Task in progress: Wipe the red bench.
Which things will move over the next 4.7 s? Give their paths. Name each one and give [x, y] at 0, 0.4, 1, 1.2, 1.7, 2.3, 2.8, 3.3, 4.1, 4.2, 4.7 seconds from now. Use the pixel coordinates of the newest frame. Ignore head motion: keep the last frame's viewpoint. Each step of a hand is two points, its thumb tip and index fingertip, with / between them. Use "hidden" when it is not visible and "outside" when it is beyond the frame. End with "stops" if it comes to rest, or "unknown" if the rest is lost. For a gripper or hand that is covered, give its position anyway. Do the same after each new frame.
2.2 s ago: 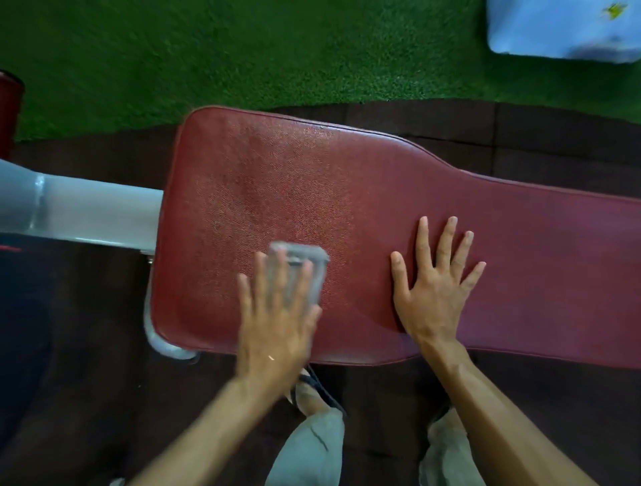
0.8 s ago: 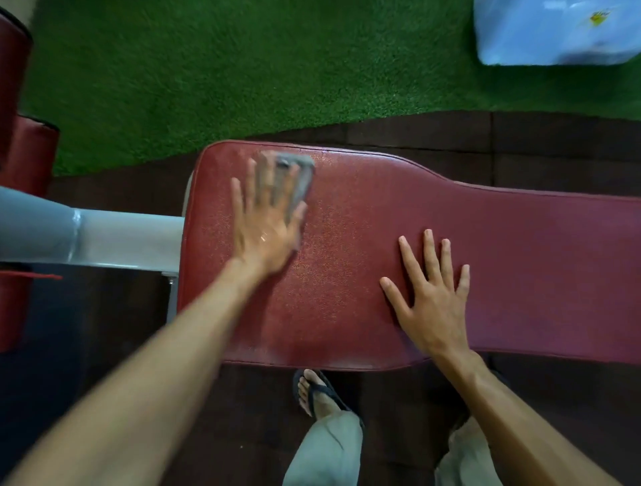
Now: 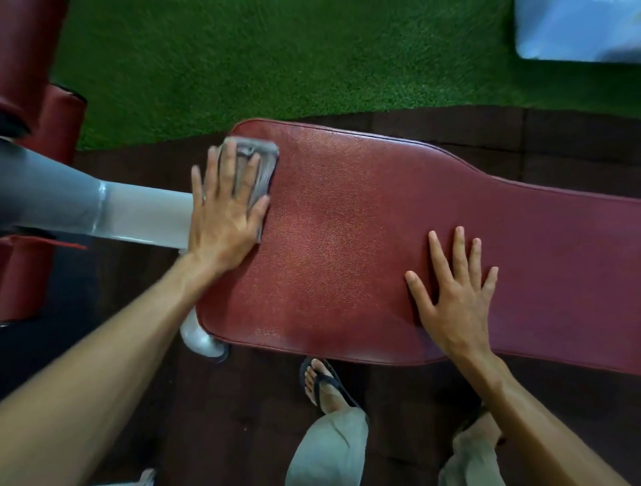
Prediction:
folded gray rag: [245, 182] [388, 205] [445, 193] [444, 270] [518, 269] [566, 296] outside outside outside outside outside
left hand: [262, 199]/[248, 156] [400, 221]/[390, 182] [457, 206]/[446, 168] [465, 286]/[444, 248] [542, 287]/[519, 246] [589, 315]/[564, 276] [621, 278]/[600, 238] [592, 275]/[579, 235] [594, 274]/[582, 234] [591, 274]/[580, 234] [588, 275]/[575, 237]
right hand: [411, 274]/[436, 236] [477, 280]/[499, 247] [549, 314]/[566, 274] [579, 309]/[600, 271] outside outside outside outside outside outside outside

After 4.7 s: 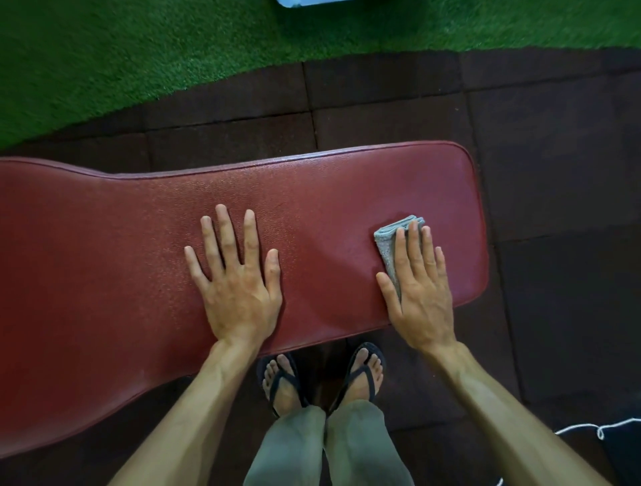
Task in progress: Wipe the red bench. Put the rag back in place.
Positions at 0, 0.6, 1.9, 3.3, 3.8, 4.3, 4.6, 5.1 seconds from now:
folded gray rag: [403, 258] [489, 397] outside outside outside outside outside outside
left hand: [266, 254]/[239, 217] [366, 402]/[344, 344] outside outside outside outside outside outside
right hand: [384, 272]/[404, 230] [500, 416]/[471, 368] outside outside outside outside outside outside

